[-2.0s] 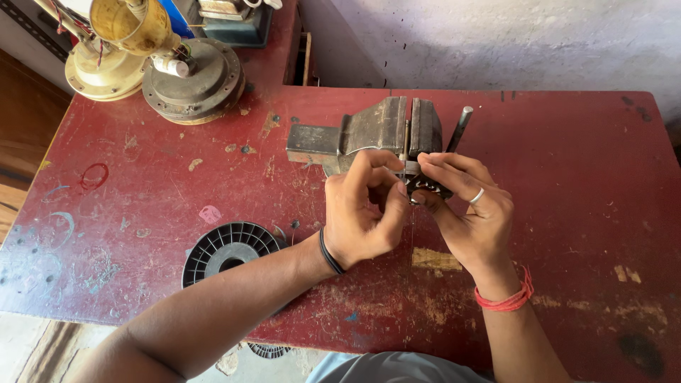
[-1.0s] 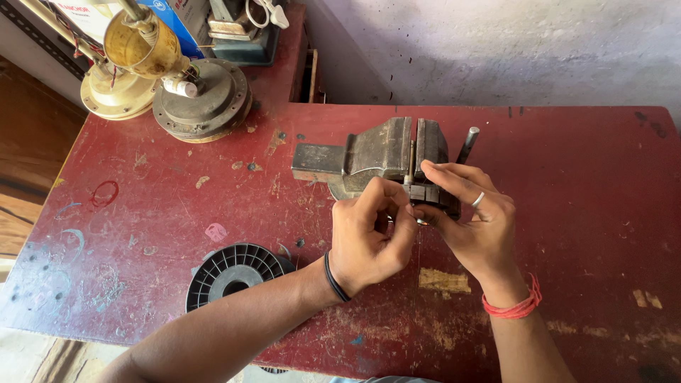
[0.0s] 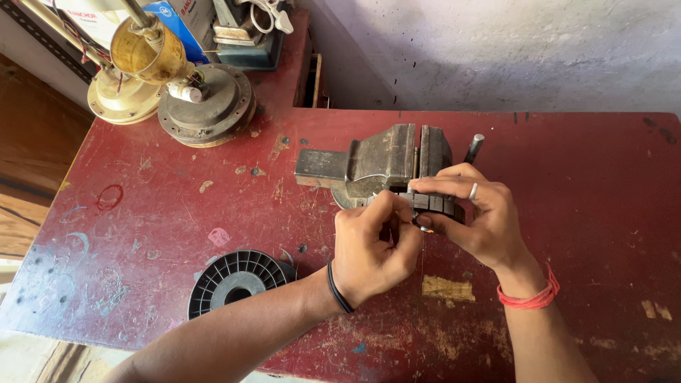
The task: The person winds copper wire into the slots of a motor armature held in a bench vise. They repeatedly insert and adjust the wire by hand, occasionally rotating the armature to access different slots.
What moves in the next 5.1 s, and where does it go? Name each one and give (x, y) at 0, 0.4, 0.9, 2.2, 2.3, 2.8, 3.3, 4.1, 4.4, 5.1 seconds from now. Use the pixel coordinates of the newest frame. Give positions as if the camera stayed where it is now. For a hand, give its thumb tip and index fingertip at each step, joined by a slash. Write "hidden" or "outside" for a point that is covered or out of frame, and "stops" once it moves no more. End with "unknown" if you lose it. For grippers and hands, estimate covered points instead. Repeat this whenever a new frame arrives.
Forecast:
thin copper wire: (415, 220) (419, 228) hidden hidden hidden (404, 244) (402, 248) (405, 275) (404, 285) (415, 260)
left hand: (410, 221)/(402, 220) (413, 236)/(407, 236) (382, 192)/(387, 169) (409, 219)/(423, 192) (409, 219)/(423, 191) (412, 221)/(422, 191) (410, 219)/(419, 193) (401, 219)/(421, 189) (394, 219)/(419, 189) (386, 216)/(420, 191)
right hand: (420, 222)/(420, 187) (419, 225)/(417, 194) (421, 232)/(420, 197) (397, 248)/(392, 242) (399, 249)/(391, 241) (407, 254)/(394, 247) (405, 259)/(393, 248) (410, 309)/(395, 293) (408, 329)/(392, 308) (399, 237)/(406, 229)

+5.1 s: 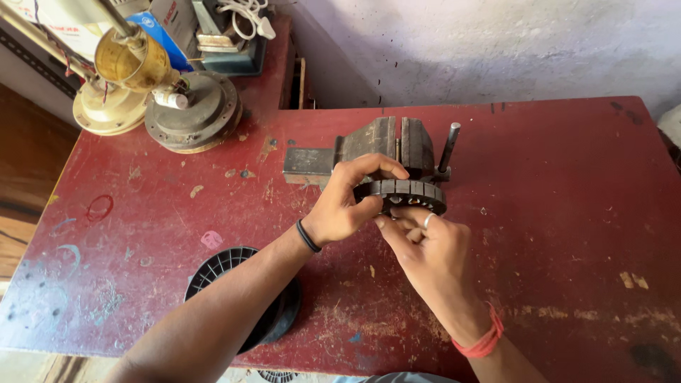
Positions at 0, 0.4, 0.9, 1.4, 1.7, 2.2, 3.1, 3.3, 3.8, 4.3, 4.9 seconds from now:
thin copper wire: (403, 246) (409, 227) (442, 203) (431, 174) (427, 171) (413, 204) (389, 214) (387, 219) (390, 236) (391, 245) (390, 263)
left hand: (371, 203)/(401, 176) (396, 205)/(404, 175) (399, 207)/(407, 171) (396, 210)/(420, 171) (395, 212)/(424, 180) (377, 214)/(403, 174) (358, 210)/(388, 178) (362, 212)/(389, 184) (370, 214)/(392, 185) (395, 215)/(395, 189) (394, 212)/(395, 189)
right hand: (386, 223)/(392, 216) (419, 240)/(414, 239) (457, 211)/(455, 206) (442, 173)/(444, 172) (431, 157)/(434, 156) (426, 209)/(423, 204) (392, 219)/(389, 216) (389, 224)/(387, 220) (393, 247)/(390, 237) (394, 255)/(389, 246) (392, 273)/(387, 262)

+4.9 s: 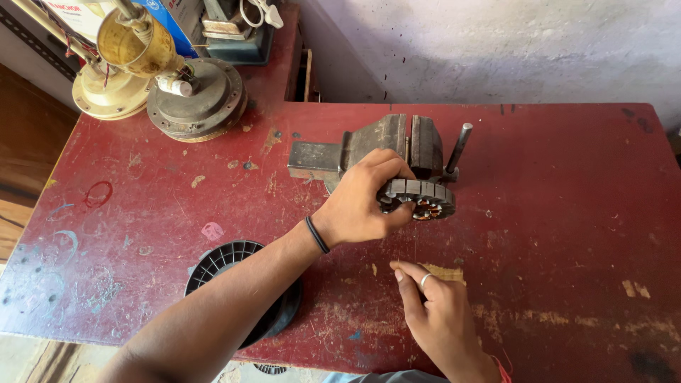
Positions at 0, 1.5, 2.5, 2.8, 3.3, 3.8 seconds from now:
thin copper wire: (398, 261) hidden (453, 223) (452, 196) (445, 173) (418, 204)
left hand: (405, 210)/(408, 187) (403, 206)/(403, 186) (406, 208)/(405, 187) (408, 209)/(407, 184) (410, 211)/(436, 190) (383, 210)/(409, 176)
right hand: (399, 272)/(394, 260) (384, 239)/(391, 228) (474, 239)/(465, 235) (476, 198)/(470, 193) (460, 157)/(459, 160) (427, 210)/(424, 205)

